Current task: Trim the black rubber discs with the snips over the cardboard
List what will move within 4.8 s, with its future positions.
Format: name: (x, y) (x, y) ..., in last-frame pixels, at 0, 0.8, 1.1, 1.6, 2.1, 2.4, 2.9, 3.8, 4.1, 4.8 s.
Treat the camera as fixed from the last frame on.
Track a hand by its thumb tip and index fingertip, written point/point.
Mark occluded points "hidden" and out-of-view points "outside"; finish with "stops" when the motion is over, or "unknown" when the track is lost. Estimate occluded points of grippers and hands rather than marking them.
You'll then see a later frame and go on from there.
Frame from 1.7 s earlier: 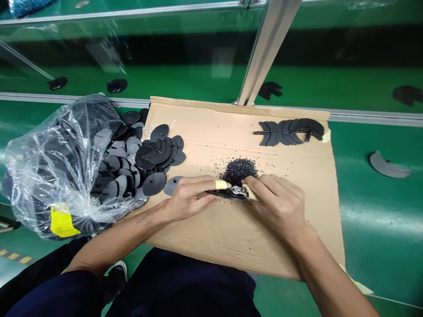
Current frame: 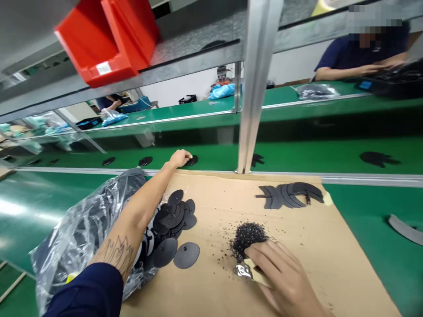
yellow-handled snips: (251, 272) (251, 276) (269, 256) (261, 252) (261, 255) (262, 250) (262, 255) (257, 258) (258, 259) (260, 297)
black rubber disc assembly: (191, 160) (181, 166) stops
notched black rubber piece: (257, 159) (224, 157) (209, 156) (234, 267) (238, 267) (240, 265) (238, 264) (235, 270) (232, 269) (227, 271)
oval black rubber disc: (186, 255) (186, 255) (186, 255) (181, 254) (213, 258) (214, 247) (212, 247) (227, 255) (229, 255) (225, 274)
right hand: (257, 258)/(244, 253) (256, 259)/(246, 254) (252, 247)/(247, 234) (236, 253)/(243, 247) (238, 250)/(245, 249) (242, 250)/(247, 250) (239, 249)/(245, 249) (235, 251)/(242, 252) (236, 252)/(240, 252) (245, 276)/(237, 274)

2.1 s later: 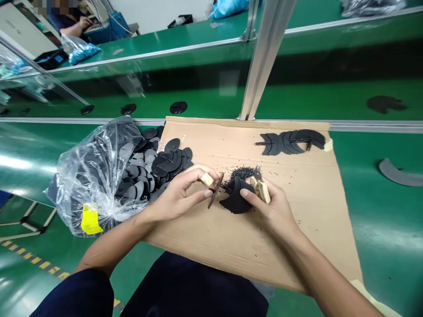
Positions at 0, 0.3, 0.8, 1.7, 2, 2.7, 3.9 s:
yellow-handled snips: (261, 189) (262, 186) (262, 189) (257, 191) (258, 192) (255, 216) (249, 210)
notched black rubber piece: (238, 198) (240, 197) (238, 196) (235, 200) (233, 200) (229, 200) (227, 201)
oval black rubber disc: (215, 190) (217, 182) (214, 183) (228, 189) (230, 190) (226, 202) (224, 202)
left hand: (212, 191)/(210, 188) (219, 189)/(220, 175) (222, 186)/(219, 184) (228, 192)/(232, 172) (227, 191)/(230, 185) (230, 205)/(236, 187) (229, 205)/(234, 193)
right hand: (239, 186)/(245, 186) (243, 186)/(247, 186) (241, 185)/(246, 186) (237, 186)/(242, 189) (238, 187)/(241, 188) (243, 204)/(237, 202) (239, 201)/(232, 201)

